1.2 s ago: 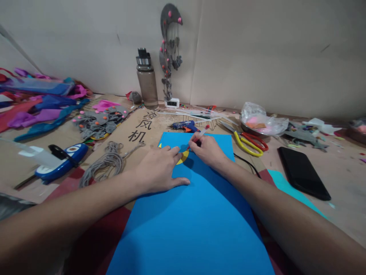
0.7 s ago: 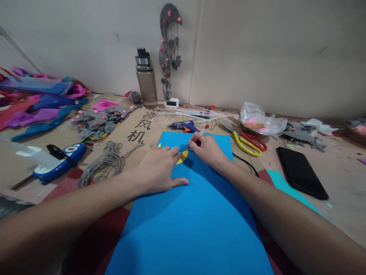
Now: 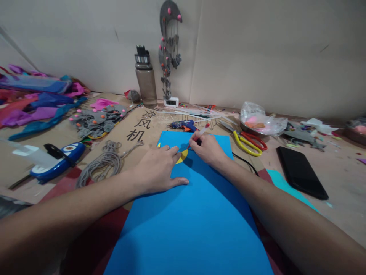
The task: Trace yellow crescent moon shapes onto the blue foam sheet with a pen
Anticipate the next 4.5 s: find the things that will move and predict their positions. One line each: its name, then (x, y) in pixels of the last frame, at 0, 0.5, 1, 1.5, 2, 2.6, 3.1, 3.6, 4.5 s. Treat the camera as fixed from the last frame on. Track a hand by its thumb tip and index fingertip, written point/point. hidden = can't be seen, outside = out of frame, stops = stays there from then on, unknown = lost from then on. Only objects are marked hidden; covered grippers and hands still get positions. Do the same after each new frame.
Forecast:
right hand: (192, 142)/(191, 145) (192, 141)/(191, 145) (192, 141)/(192, 145) (192, 141)/(192, 145) (192, 142)/(192, 145) (192, 143)/(192, 147) (192, 145)/(192, 149) (190, 148)/(190, 153) (189, 149)/(188, 154)

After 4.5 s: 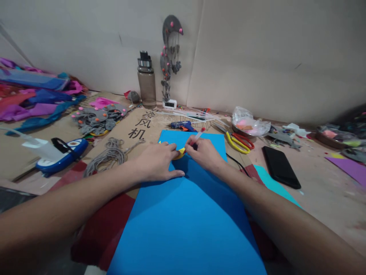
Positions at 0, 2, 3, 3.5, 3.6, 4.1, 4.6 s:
clear pen with red ends: (196, 138) (198, 142) (195, 144) (192, 145) (191, 146) (188, 147) (184, 149)
right hand: (188, 145)/(187, 150) (189, 146)/(189, 150) (185, 148)/(186, 153) (181, 151)/(182, 156) (180, 152)/(180, 157) (176, 153)/(176, 159) (172, 154)/(173, 161)

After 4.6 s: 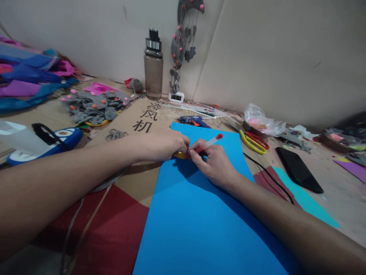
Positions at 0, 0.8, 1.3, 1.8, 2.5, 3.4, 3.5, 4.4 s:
clear pen with red ends: (206, 145) (228, 134) (219, 142) (216, 141) (216, 141) (190, 125) (187, 126) (212, 119)
left hand: (173, 151)/(178, 159) (173, 152)/(189, 157) unknown
right hand: (191, 151)/(191, 160) (212, 132)/(210, 138) (204, 140)/(200, 145) (203, 140)/(199, 144) (203, 140)/(199, 143) (178, 125)/(178, 130) (175, 126)/(174, 131) (200, 117)/(195, 121)

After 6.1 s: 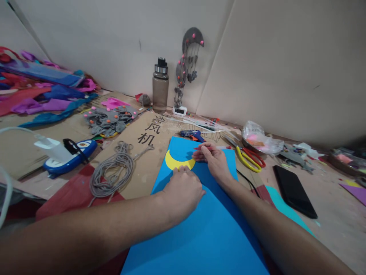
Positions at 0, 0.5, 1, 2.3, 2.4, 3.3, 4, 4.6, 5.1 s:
left hand: (202, 192)/(189, 180) (197, 189)/(188, 180) (195, 187)/(189, 178) (197, 187)/(189, 179) (197, 186)/(188, 179) (195, 186)/(189, 181) (197, 188)/(187, 172) (196, 188)/(186, 177) (194, 180)/(185, 177)
right hand: (202, 145)/(201, 147) (205, 143)/(203, 146) (207, 143)/(205, 146) (207, 143)/(204, 146) (206, 143)/(204, 145) (201, 149)/(198, 150) (196, 152)/(194, 153) (195, 152)/(193, 153) (212, 143)/(209, 145)

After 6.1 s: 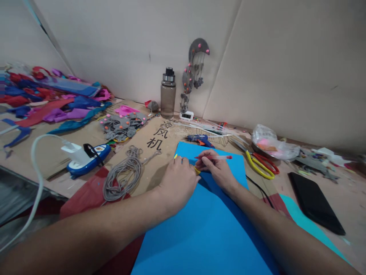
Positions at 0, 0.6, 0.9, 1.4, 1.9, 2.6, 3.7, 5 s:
clear pen with red ends: (214, 157) (213, 157) (213, 154) (194, 146) (192, 148) stops
yellow crescent moon template: (186, 165) (176, 161) stops
left hand: (197, 178)/(187, 172) (196, 184)/(187, 173) stops
right hand: (201, 157)/(200, 158) (201, 156)/(200, 158) (200, 153)/(200, 155) (182, 148)/(182, 151) (181, 151)/(180, 154) stops

